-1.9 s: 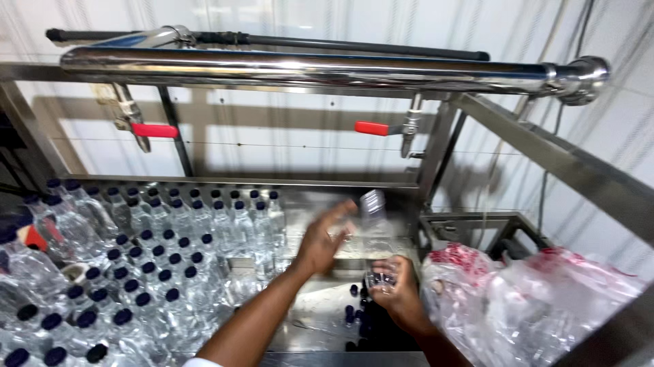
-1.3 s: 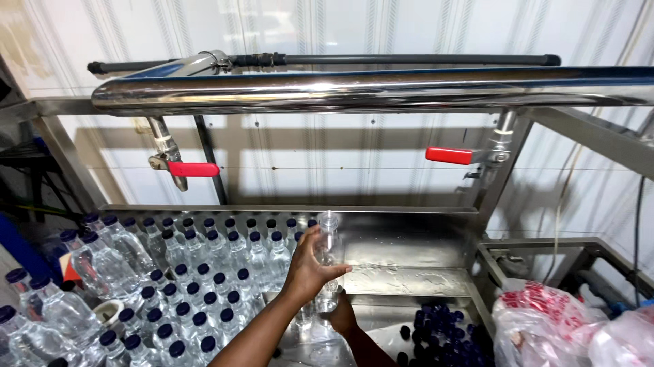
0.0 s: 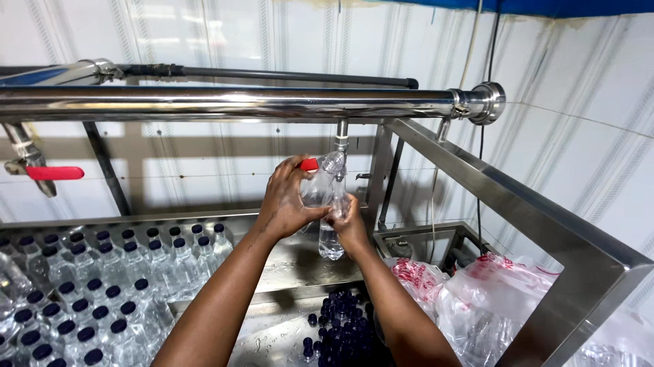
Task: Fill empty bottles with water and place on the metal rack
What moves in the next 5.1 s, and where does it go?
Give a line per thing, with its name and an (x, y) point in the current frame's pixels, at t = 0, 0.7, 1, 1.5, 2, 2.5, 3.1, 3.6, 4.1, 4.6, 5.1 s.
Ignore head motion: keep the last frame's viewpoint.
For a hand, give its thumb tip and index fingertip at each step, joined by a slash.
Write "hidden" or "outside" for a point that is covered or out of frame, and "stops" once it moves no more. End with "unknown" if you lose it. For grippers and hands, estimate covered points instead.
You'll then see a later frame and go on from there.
clear plastic bottle: (320, 189) (307, 221) (304, 206) (301, 212) (341, 253) (353, 248) (367, 227) (342, 216) (355, 217) (328, 219) (327, 220)
clear plastic bottle: (333, 219) (334, 226) (331, 224) (332, 225) (335, 215) (341, 227) (350, 230) (315, 228) (314, 221) (250, 287) (221, 295)
left hand: (329, 212)/(310, 184) (326, 242)/(305, 212) (322, 223)/(302, 196) (324, 229)/(301, 199) (354, 232)/(320, 199) (354, 211)/(329, 195) (354, 209)/(330, 195) (328, 231)/(307, 210) (333, 228)/(317, 205) (270, 293)/(252, 280) (244, 298)/(221, 288)
right hand: (323, 216)/(343, 195) (322, 210)/(341, 192) (322, 211)/(341, 192) (317, 212)/(340, 195) (344, 227)/(350, 198) (352, 243)/(351, 216) (348, 238)/(374, 210) (330, 231)/(351, 202) (342, 231)/(362, 204) (315, 217)/(334, 205) (310, 224)/(329, 209)

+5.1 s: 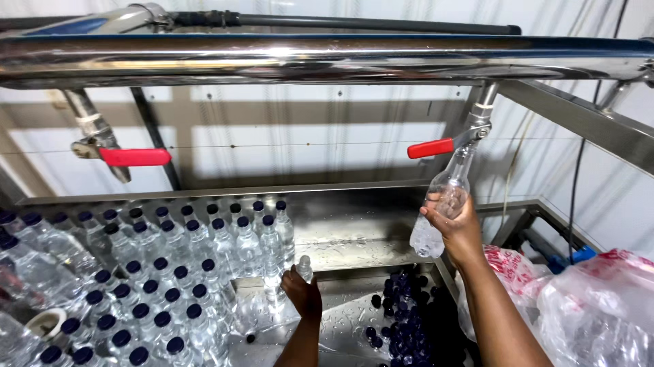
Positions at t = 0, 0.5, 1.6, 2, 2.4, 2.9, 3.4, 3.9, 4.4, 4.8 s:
clear plastic bottle: (442, 204) (443, 203) (437, 205) (433, 203) (437, 205) (438, 201) (439, 203) (440, 200) (431, 205) (406, 204)
clear plastic bottle: hidden hidden hidden hidden (575, 219) (483, 195) (471, 201) (472, 196) (468, 199) (448, 197)
left hand: (316, 275)/(293, 264) (316, 268)/(291, 272) (460, 196)/(432, 188) (457, 198)/(427, 184) (463, 198)/(435, 185) (463, 198)/(434, 179) (462, 200)/(435, 184) (465, 198)/(434, 183) (458, 207)/(426, 192) (426, 211)/(401, 193)
right hand: (423, 208)/(443, 189) (424, 209)/(445, 190) outside unknown

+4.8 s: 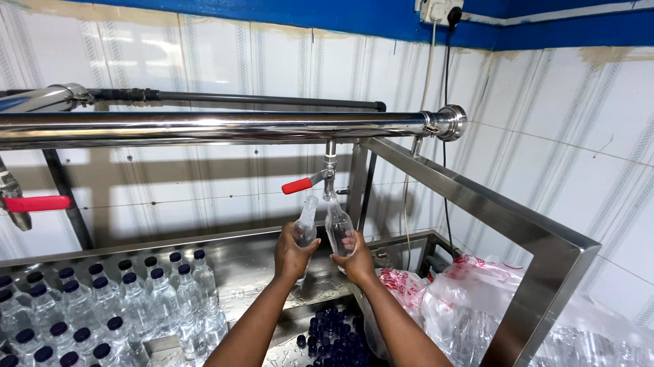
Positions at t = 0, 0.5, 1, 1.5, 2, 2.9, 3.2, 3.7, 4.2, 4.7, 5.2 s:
clear plastic bottle: (304, 236) (313, 233) (233, 328) (166, 352) (174, 337) hidden hidden hidden hidden (189, 336) (189, 336)
clear plastic bottle: (340, 228) (348, 230) (327, 232) (332, 234) (337, 233) (328, 239) (327, 234) (324, 238) (329, 239) (326, 235) (323, 234)
clear plastic bottle: hidden hidden hidden hidden hidden hidden hidden outside outside (364, 245) (350, 235)
left hand: (320, 241)/(299, 228) (327, 242)/(304, 223) (247, 325)/(219, 321) (185, 344)/(152, 345) (182, 344)/(155, 321) (342, 232)/(327, 218) (340, 227)/(327, 221) (339, 231)/(321, 227) (345, 230)/(329, 222) (342, 227)/(327, 222) (336, 227)/(322, 225)
right hand: (332, 256)/(347, 233) (342, 257)/(357, 232) (311, 252)/(328, 236) (316, 255)/(332, 242) (318, 261)/(333, 246) (387, 299)/(404, 257) outside/(571, 365) outside (411, 343)/(390, 328) (343, 248)/(373, 225) (336, 228)/(358, 221)

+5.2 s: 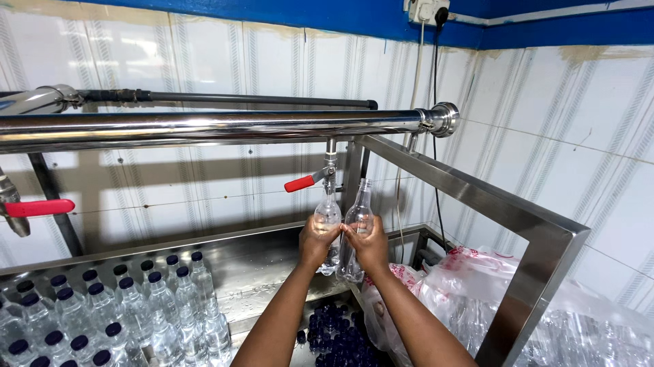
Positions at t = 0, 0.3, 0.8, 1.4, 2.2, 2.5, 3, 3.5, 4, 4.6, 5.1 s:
clear plastic bottle: (328, 230) (326, 231) (309, 237) (315, 237) (170, 357) (171, 356) (172, 353) (168, 362) hidden hidden hidden
clear plastic bottle: (356, 230) (354, 230) (341, 230) (350, 231) (328, 231) stops
left hand: (342, 224)/(326, 222) (343, 223)/(327, 219) (326, 238)/(307, 233) (336, 241)/(316, 230) (195, 357)/(159, 358) (194, 359)/(151, 357) (197, 355)/(148, 366) outside/(152, 359) (289, 275)/(285, 271) (343, 222)/(328, 213) (344, 223)/(326, 214)
right hand: (343, 224)/(362, 217) (341, 240)/(366, 213) (329, 244)/(346, 213) (339, 246)/(356, 215) (318, 235)/(324, 221) (321, 236)/(326, 224) (314, 235)/(323, 223) (317, 240)/(326, 229) (314, 238)/(327, 229) (401, 286)/(415, 240) outside

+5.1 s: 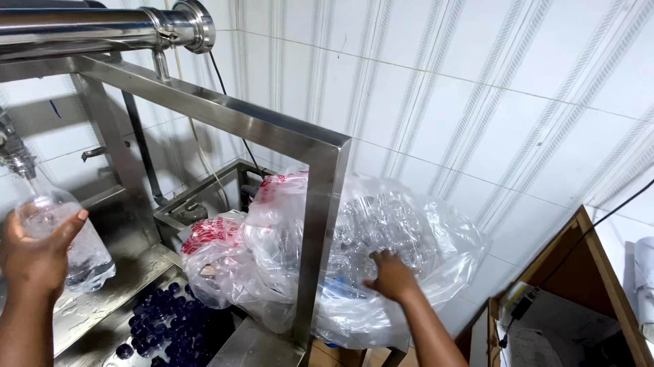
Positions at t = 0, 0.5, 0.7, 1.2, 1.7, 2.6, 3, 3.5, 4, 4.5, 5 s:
clear plastic bottle: (63, 234) (55, 243) (57, 239) (55, 237) (43, 245) (18, 260) outside outside outside hidden hidden
clear plastic bottle: hidden (436, 157) (229, 202) (116, 224) (116, 226) (99, 228) (61, 236) (65, 238) (64, 235) (51, 238) (54, 240)
left hand: (83, 211)/(43, 208) (79, 217)/(50, 210) (81, 217)/(35, 201) (81, 215)/(48, 209) (75, 231)/(32, 222) (66, 253)/(12, 241) outside outside outside outside outside
right hand: (361, 282)/(369, 254) (423, 234)/(484, 196) (245, 284)/(287, 214) (119, 295)/(151, 225) (120, 272)/(139, 218) (105, 271)/(112, 217) (35, 273)/(72, 217) (43, 282)/(65, 228) (44, 277)/(68, 224) (21, 285)/(62, 221) (18, 286)/(47, 226)

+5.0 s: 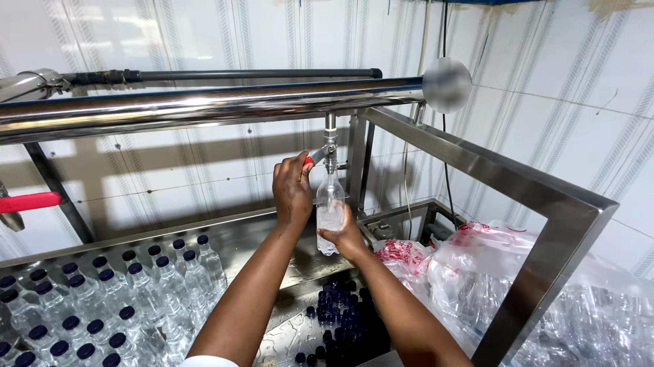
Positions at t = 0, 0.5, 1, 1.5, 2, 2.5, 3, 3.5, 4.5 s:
clear plastic bottle: (330, 211) (327, 213) (329, 217) (329, 217) (325, 222) (305, 217) (312, 212) (264, 274) (187, 361)
clear plastic bottle: hidden hidden hidden outside (414, 288) (339, 211) (348, 219) (326, 219) (335, 217)
red valve handle: (306, 163) (297, 173) stops
left hand: (313, 165)/(309, 153) (347, 205)/(331, 193) (346, 209)/(325, 200) (347, 211)/(328, 203) (344, 213)/(324, 201) (327, 226)/(303, 209) (328, 226)/(306, 206) (283, 280)/(259, 266) (213, 358)/outside
right hand: (310, 230)/(328, 202) (309, 235)/(330, 202) outside (636, 341)/outside (392, 305)/(434, 237) (326, 225)/(341, 196) (336, 230)/(352, 205) (317, 212)/(326, 192) (321, 235)/(332, 213)

